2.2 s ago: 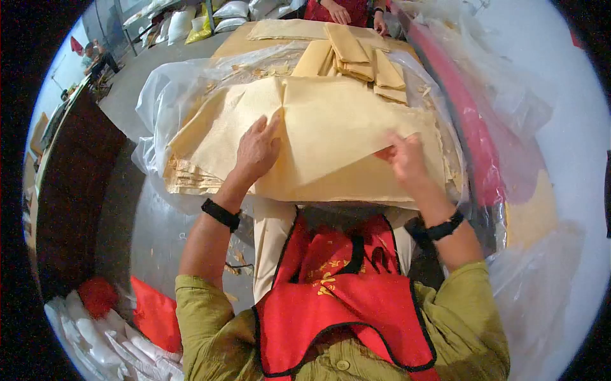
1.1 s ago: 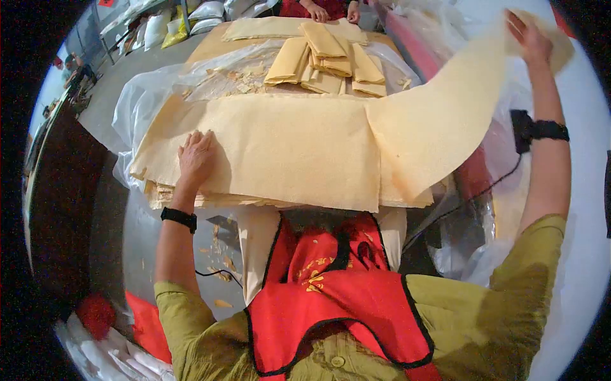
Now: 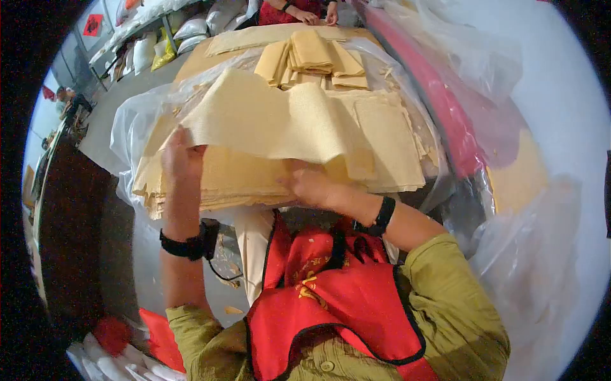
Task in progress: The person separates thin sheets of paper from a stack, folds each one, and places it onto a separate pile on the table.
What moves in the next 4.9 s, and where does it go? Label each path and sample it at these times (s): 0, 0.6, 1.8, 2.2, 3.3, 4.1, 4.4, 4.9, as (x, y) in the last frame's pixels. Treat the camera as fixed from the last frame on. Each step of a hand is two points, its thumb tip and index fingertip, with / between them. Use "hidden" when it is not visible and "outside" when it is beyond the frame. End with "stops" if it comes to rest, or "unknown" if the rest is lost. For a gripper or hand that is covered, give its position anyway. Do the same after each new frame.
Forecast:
thin yellow paper sheet with torn end: (267, 122) (259, 146) (227, 159) (218, 160) (217, 181) (292, 126) (298, 133) (295, 120)
left hand: (183, 128)/(187, 122) (181, 178)/(184, 170) (211, 206)/(219, 210) (264, 200)/(262, 184) (201, 221)/(206, 227) (277, 162)/(289, 142) (299, 171)/(298, 163) (290, 144)/(289, 133)
right hand: (285, 183)/(294, 175) (339, 134)/(345, 118) (323, 138)/(325, 139) (320, 175)/(320, 178) (257, 175)/(258, 175) (331, 133)/(332, 138) (331, 133)/(331, 135) (308, 162)/(305, 140)

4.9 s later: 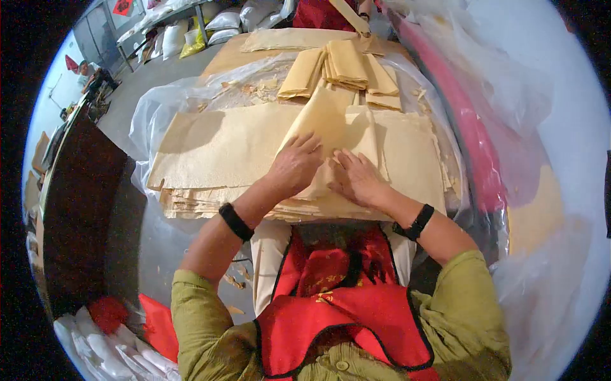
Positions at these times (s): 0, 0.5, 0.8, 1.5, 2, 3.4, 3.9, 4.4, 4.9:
thin yellow paper sheet with torn end: (327, 138) (322, 156) (324, 150) (323, 157) (303, 149) (319, 154) (315, 163) (349, 150) (354, 152)
left hand: (320, 165)/(320, 152) (324, 150)/(325, 119) (320, 136)/(314, 113) (327, 196)/(322, 169) (243, 145)/(248, 141) (324, 199)/(337, 180) (287, 146)/(286, 145) (368, 185)/(358, 146) (366, 199)/(363, 159)
right hand: (335, 183)/(334, 160) (333, 183)/(334, 160) (332, 182)/(333, 157) (351, 137)/(365, 128) (349, 129)/(349, 128) (338, 121)/(342, 101) (325, 161)/(328, 136) (357, 133)/(337, 137) (356, 167)/(351, 147)

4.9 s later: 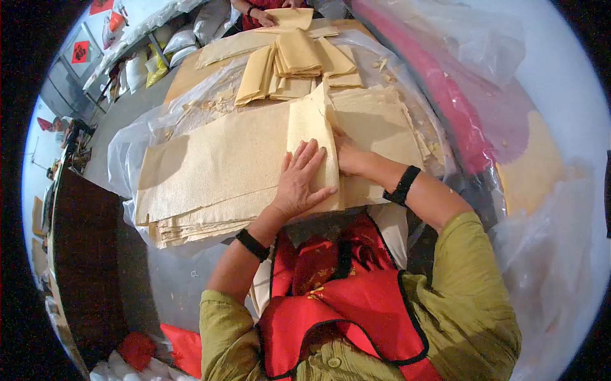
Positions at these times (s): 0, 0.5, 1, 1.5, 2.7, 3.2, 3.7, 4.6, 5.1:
thin yellow paper sheet with torn end: (315, 143) (316, 155) (316, 164) (323, 160) (292, 63) stops
thin yellow paper sheet: (234, 157) (234, 157) (234, 157) (234, 157) (234, 157) (236, 157) (242, 182) (246, 191) (271, 170)
left hand: (334, 190)/(321, 150) (332, 189)/(324, 157) (303, 167)/(281, 142) (299, 153)/(299, 156) (276, 190)/(271, 171) (306, 181)/(292, 162) (295, 175)/(299, 164) (216, 230)/(237, 232) (195, 193)/(199, 186)
right hand: (321, 157)/(312, 138) (314, 143)/(317, 119) (313, 141)/(317, 116) (338, 128)/(351, 107) (338, 99)/(344, 101) (321, 133)/(327, 137) (356, 127)/(344, 139) (282, 195)/(281, 193) (342, 175)/(342, 176)

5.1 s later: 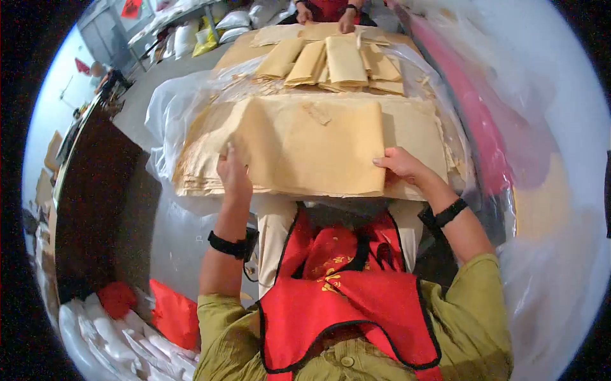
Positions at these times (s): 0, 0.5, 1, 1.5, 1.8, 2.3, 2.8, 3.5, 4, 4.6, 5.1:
thin yellow paper sheet: (310, 145) (340, 140) (330, 129) (322, 140) (322, 142) (323, 146) (324, 148) (308, 137) (343, 63) stops
left hand: (236, 145)/(239, 141) (346, 185)/(351, 164) (307, 130)/(325, 148) (299, 140)/(304, 143) (295, 142)/(301, 143) (295, 155)/(295, 139) (294, 154)/(292, 136) (284, 123)/(290, 124) (296, 148)/(287, 133) (382, 190)/(382, 170) (389, 189)/(392, 178)
right hand: (374, 163)/(373, 165) (374, 157)/(373, 160) (317, 144)/(331, 149) (313, 128)/(315, 115) (303, 137)/(309, 108) (299, 140)/(297, 115) (318, 123)/(328, 101) (326, 153)/(325, 145) (367, 85)/(368, 88) (438, 171)/(445, 165) (439, 176)/(441, 168)

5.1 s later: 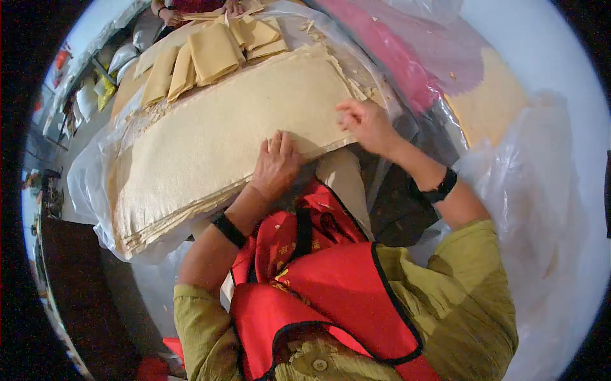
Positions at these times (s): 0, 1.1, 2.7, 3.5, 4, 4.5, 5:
thin yellow paper sheet: (234, 129) (235, 128) (133, 156) (177, 135) (240, 143) (235, 150) (239, 149)
left hand: (295, 158)/(292, 144) (258, 106)/(265, 94) (102, 184)/(102, 177) (162, 172)/(174, 168) (128, 169)/(151, 159) (134, 197)/(165, 171) (146, 176)/(176, 143)
right hand: (342, 119)/(342, 109) (284, 102)/(284, 88) (205, 111)/(213, 123) (181, 124)/(178, 124) (294, 110)/(286, 109) (254, 134)/(251, 110) (250, 164)/(247, 142)

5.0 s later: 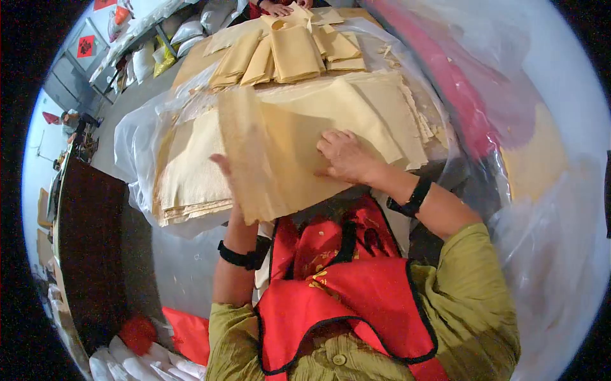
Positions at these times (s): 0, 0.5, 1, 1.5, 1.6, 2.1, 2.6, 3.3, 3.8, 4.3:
thin yellow paper sheet: (301, 152) (332, 133) (334, 142) (333, 140) (328, 139) (306, 137) (314, 120) (335, 125) (320, 134) (273, 59)
left hand: (220, 154)/(257, 131) (333, 139)/(318, 127) (293, 136)/(281, 135) (310, 169)/(299, 167) (302, 168)/(297, 166) (281, 168)/(281, 170) (288, 114)/(293, 110) (345, 134)/(332, 115) (310, 120)/(306, 117) (245, 113)/(254, 113)
right hand: (323, 170)/(324, 149) (357, 126)/(355, 112) (350, 147)/(346, 124) (345, 142)/(345, 120) (340, 141)/(341, 120) (317, 147)/(321, 128) (328, 148)/(322, 136) (357, 134)/(355, 116) (346, 145)/(348, 117) (317, 84)/(319, 79)

